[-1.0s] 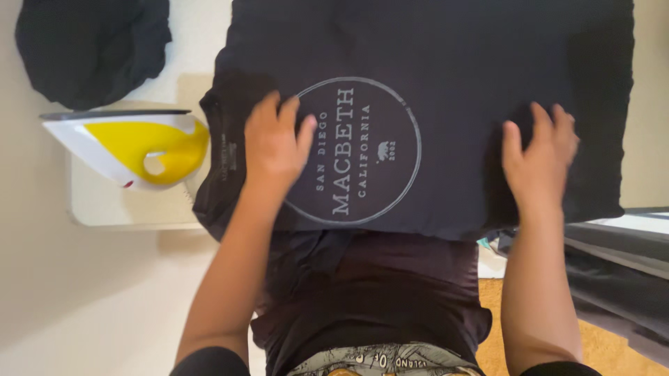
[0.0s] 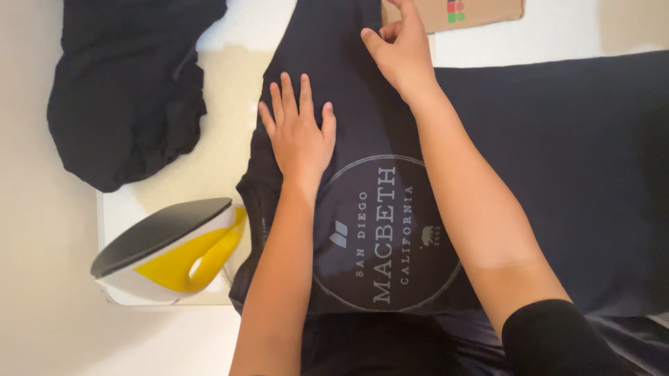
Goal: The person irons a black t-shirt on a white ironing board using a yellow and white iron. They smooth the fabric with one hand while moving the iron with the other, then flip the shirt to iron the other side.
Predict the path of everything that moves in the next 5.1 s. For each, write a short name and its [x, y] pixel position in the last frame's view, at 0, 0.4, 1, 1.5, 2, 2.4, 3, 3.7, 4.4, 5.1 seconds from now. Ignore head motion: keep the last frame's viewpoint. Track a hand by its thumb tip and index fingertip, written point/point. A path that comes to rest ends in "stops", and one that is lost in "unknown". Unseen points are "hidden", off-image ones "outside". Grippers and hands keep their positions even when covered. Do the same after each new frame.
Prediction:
yellow and white iron: [172, 254] [172, 254] [172, 254] [172, 254] [172, 254] [172, 254] [172, 254] [172, 254] [172, 254] [160, 247]
left hand: [327, 109]/[304, 77] [331, 108]/[304, 78] [338, 100]/[313, 66] [364, 146]/[333, 109] [371, 265]/[339, 227] [330, 267]/[301, 238] [308, 239]/[284, 217] [309, 133]/[283, 104] [285, 292]/[275, 286] [184, 257]/[173, 251]
right hand: [367, 35]/outside [386, 8]/[398, 7] [523, 115]/[559, 83] [557, 166]/[596, 132] [598, 243]/[630, 217] [514, 244]/[545, 214] [454, 252]/[474, 219] [402, 239]/[413, 205] stops

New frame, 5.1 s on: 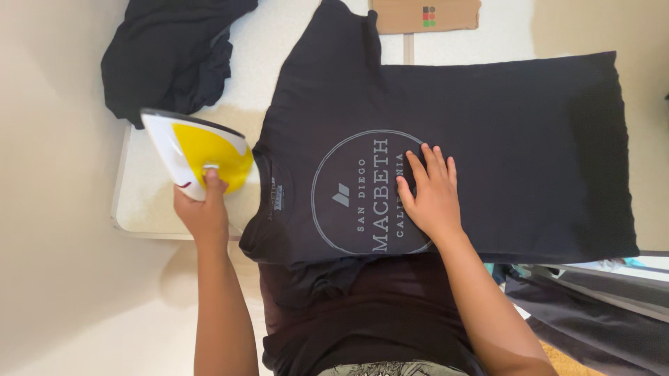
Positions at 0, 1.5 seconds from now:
yellow and white iron: [197, 153] [382, 156]
left hand: [212, 171]/[201, 168] [403, 160]/[406, 169]
right hand: [399, 179]/[410, 152] [395, 194]/[404, 161]

